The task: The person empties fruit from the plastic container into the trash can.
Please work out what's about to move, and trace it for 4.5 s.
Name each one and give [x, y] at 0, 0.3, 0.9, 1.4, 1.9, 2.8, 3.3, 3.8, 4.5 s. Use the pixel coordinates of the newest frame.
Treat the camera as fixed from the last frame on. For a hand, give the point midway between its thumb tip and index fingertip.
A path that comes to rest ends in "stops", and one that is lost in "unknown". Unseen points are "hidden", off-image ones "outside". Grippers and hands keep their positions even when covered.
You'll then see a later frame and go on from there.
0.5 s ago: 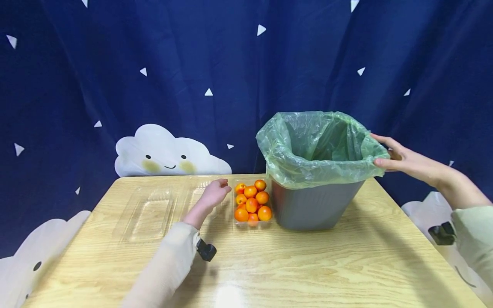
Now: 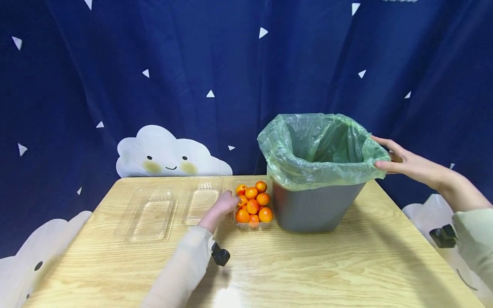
clear plastic container of oranges: [253, 204] [253, 204] [252, 203] [249, 196] [241, 195] [228, 162] [226, 143] [231, 121] hidden
left hand: [237, 196] [241, 204] [240, 207] [238, 197] [231, 192] [219, 160] [212, 142] [216, 119] unknown

